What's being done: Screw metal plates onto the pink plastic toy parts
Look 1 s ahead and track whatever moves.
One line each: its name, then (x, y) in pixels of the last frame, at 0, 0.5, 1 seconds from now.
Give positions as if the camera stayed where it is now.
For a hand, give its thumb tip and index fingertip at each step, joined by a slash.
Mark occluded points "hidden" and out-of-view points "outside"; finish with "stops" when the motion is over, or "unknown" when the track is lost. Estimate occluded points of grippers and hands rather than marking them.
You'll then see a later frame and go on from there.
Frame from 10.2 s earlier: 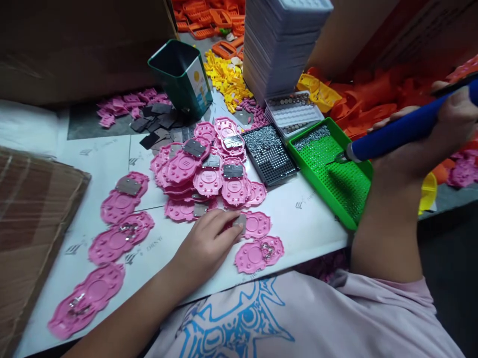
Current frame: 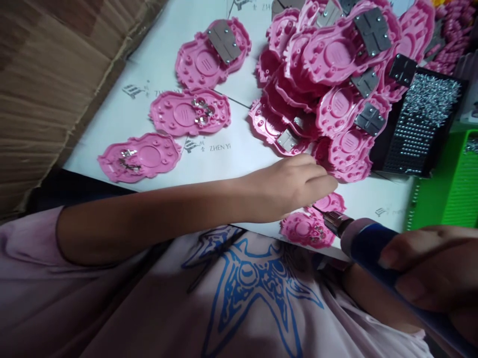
left hand: (315, 194)/(323, 195) (315, 202)/(329, 193) (316, 201)/(314, 202)

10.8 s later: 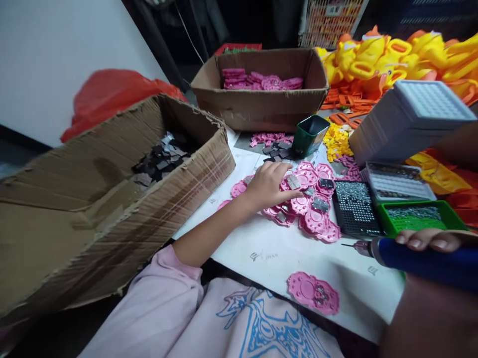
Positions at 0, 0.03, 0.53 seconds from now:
left hand: (303, 196)/(291, 168) (300, 186)/(289, 165) (273, 163)/(267, 160)

